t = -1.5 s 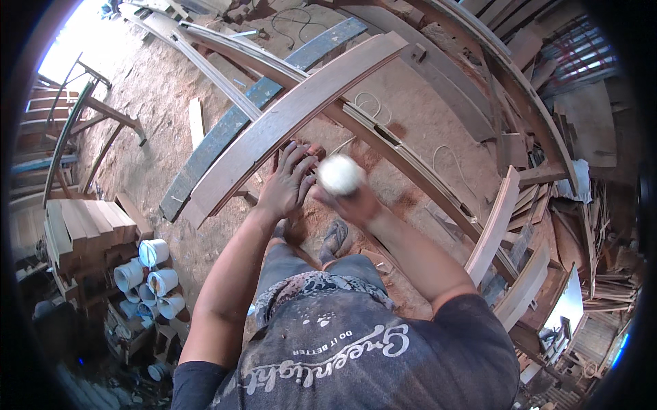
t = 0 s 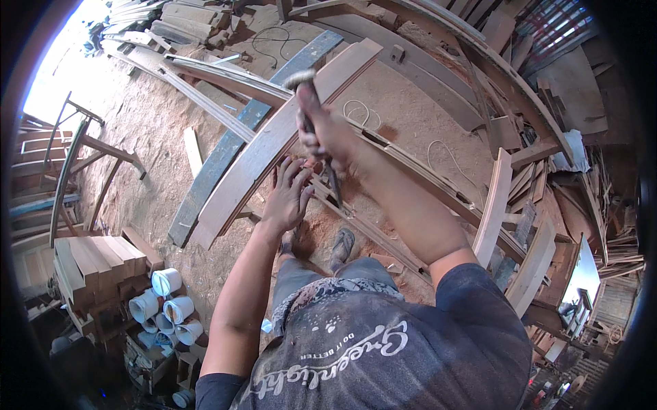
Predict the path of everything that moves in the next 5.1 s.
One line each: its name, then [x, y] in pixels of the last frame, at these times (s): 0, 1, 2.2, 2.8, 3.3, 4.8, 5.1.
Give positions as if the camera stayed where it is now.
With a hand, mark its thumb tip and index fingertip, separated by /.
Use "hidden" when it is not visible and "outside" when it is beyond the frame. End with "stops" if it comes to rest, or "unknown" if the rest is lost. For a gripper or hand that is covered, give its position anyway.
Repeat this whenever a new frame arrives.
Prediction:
narrow chisel with dark round handle: [316, 133] [309, 144] [378, 232] [370, 227] [431, 291] [522, 324] [522, 324]
curved wooden plank with tenons: [279, 133] [279, 133] [279, 133] [279, 133] [279, 133] [548, 153] [578, 220]
left hand: [312, 188]/[310, 167] [315, 187]/[312, 168] [319, 197]/[324, 183] [316, 197]/[322, 183] [317, 200]/[325, 175] [443, 231]/[444, 135] [358, 166]/[365, 151]
right hand: [300, 97]/[300, 132] [283, 127]/[291, 138] [404, 228]/[403, 232] [411, 235]/[404, 240] [462, 334]/[452, 326] [512, 193]/[509, 152] [572, 200]/[565, 165]

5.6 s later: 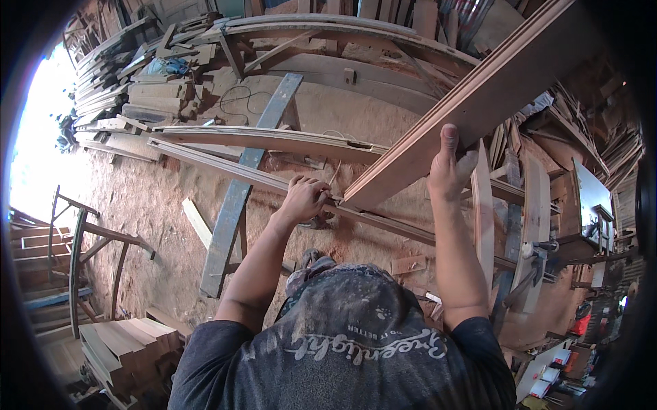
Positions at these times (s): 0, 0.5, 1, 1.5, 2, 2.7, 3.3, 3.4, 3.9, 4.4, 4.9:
curved wooden plank with tenons: [467, 108] [448, 75] [432, 44] [447, 25] [447, 25] [447, 25] [447, 25] [447, 25] outside [425, 157] [405, 177]
left hand: [325, 195]/[328, 189] [344, 215]/[348, 193] [344, 212]/[338, 204] [343, 210]/[341, 201] [341, 211]/[349, 194] [343, 214]/[344, 201] [343, 214]/[341, 195] [343, 214]/[341, 195] [342, 175]/[333, 147] [370, 183]/[362, 176] [373, 210]/[353, 192]
right hand: [450, 127]/[454, 116] [358, 187]/[388, 152] [355, 216]/[365, 207] [355, 218]/[364, 206] [354, 219]/[363, 206] [355, 222]/[368, 206] [422, 235]/[437, 231] [429, 236]/[442, 234] [468, 255]/[492, 242] [471, 260]/[496, 244] [491, 265]/[505, 260]

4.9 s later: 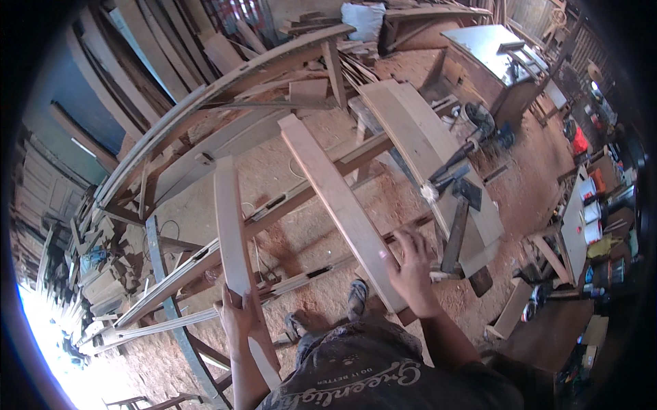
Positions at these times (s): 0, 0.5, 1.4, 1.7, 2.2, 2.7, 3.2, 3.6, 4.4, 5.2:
long grooved rail with mortises: [303, 279] [303, 279] [303, 279] [303, 279] [303, 279] [303, 279] [303, 279] [303, 279] [303, 279] [406, 222]
long grooved rail with mortises: [272, 212] [272, 212] [272, 212] [272, 212] [272, 212] [272, 212] [272, 212] [272, 212] [272, 212] [340, 169]
left hand: [247, 293]/[227, 289] [284, 278]/[256, 255] [316, 283]/[305, 263] [348, 327]/[339, 314] [353, 409]/[348, 403] [397, 349]/[389, 346] [534, 273]/[526, 272] [525, 218]/[517, 220] [484, 171]/[471, 183] [491, 174]/[485, 178]
right hand: [386, 254]/[402, 232] [470, 222]/[482, 218] [471, 222]/[481, 217] [479, 229]/[486, 223] [453, 352]/[455, 352] [482, 311]/[479, 312] [516, 314]/[515, 316] [518, 249]/[515, 251] [465, 107]/[460, 92] [443, 112]/[429, 109]

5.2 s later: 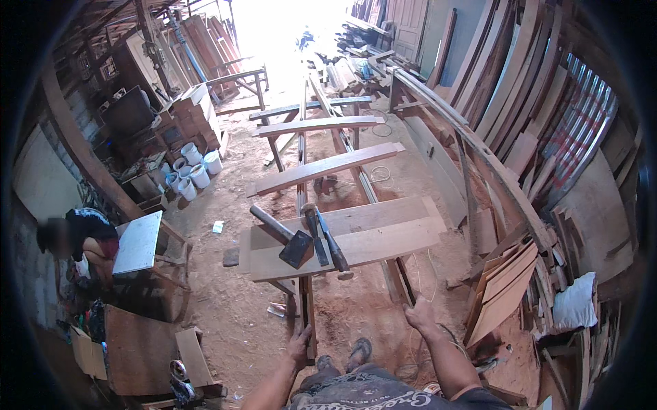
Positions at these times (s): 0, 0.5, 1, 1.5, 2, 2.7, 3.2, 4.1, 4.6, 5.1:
narrow chisel with dark round handle: [334, 246] [334, 246] [334, 246] [334, 246] [334, 246] [334, 246] [346, 280] [206, 262] [204, 208] [251, 183]
flat chisel with frayed head: [315, 236] [315, 236] [315, 236] [315, 236] [315, 236] [315, 236] [334, 262] [204, 247] [202, 207] [251, 181]
hatchet with wooden handle: [282, 232] [282, 232] [282, 232] [282, 232] [282, 232] [282, 232] [295, 266] hidden hidden hidden
long grooved rail with mortises: [303, 195] [306, 207] [306, 210] [311, 227] [312, 237] [330, 148] stops
long grooved rail with mortises: [364, 187] [368, 199] [363, 216] [364, 223] [364, 224] [357, 142] stops
left hand: [310, 326]/[312, 326] [318, 338]/[318, 334] [319, 343]/[319, 340] [332, 372]/[321, 360] [341, 373]/[327, 359] [315, 348]/[296, 340] [315, 303]/[303, 282] [205, 321]/[207, 327] [193, 227]/[193, 234] [202, 191]/[200, 198]
right hand: [405, 306]/[414, 295] [408, 337]/[418, 328] [400, 368]/[413, 357] [400, 366]/[413, 355] [402, 360]/[416, 352] [355, 329]/[373, 306] [336, 287]/[353, 273] [200, 258]/[206, 262] [204, 215]/[210, 215] [249, 193]/[253, 197]

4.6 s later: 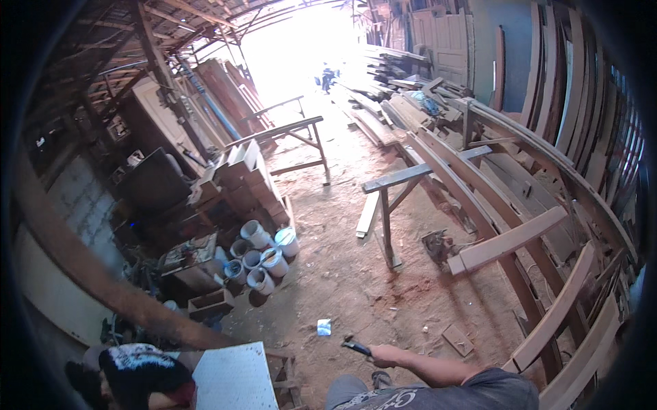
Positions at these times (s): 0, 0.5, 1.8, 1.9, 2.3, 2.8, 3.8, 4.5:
narrow chisel with dark round handle: [368, 352] [393, 279] [359, 142] [361, 141] [389, 146] [417, 150] [430, 158] [425, 158]
flat chisel with frayed head: [356, 346] [394, 283] [372, 153] [372, 152] [398, 154] [419, 158] [432, 161] [431, 163]
hatchet with wooden handle: hidden hidden [310, 188] [325, 171] [360, 167] [386, 162] [355, 165] [378, 172]
left hand: [338, 369]/[337, 374] [317, 306]/[316, 315] [314, 180]/[310, 182] [325, 167]/[323, 170] [361, 162]/[363, 164] [387, 155]/[391, 156] [358, 161]/[361, 159] [366, 162]/[376, 162]
right hand: [367, 359]/[370, 353] [396, 299]/[401, 302] [366, 155]/[368, 163] [367, 155]/[368, 163] [391, 156]/[390, 163] [413, 159]/[414, 163] [424, 165]/[433, 163] [379, 162]/[375, 165]

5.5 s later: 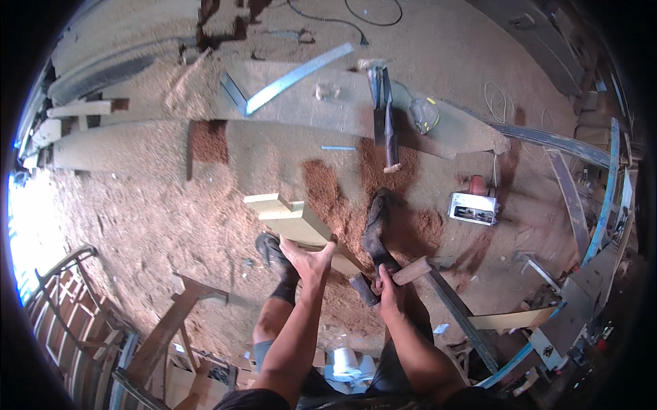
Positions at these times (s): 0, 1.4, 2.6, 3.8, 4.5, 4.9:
flat chisel with frayed head: [376, 92] [211, 313] hidden [570, 377] [562, 376] [571, 372]
hatchet with wooden handle: [386, 283] [371, 372] outside outside hidden hidden
left hand: [330, 242]/[283, 230] [225, 311]/[223, 304] [577, 393]/[587, 377] [556, 399]/[555, 388] [550, 396]/[549, 383] [556, 393]/[556, 384]
right hand: [382, 267]/[386, 278] [380, 373]/[364, 374] outside outside unknown

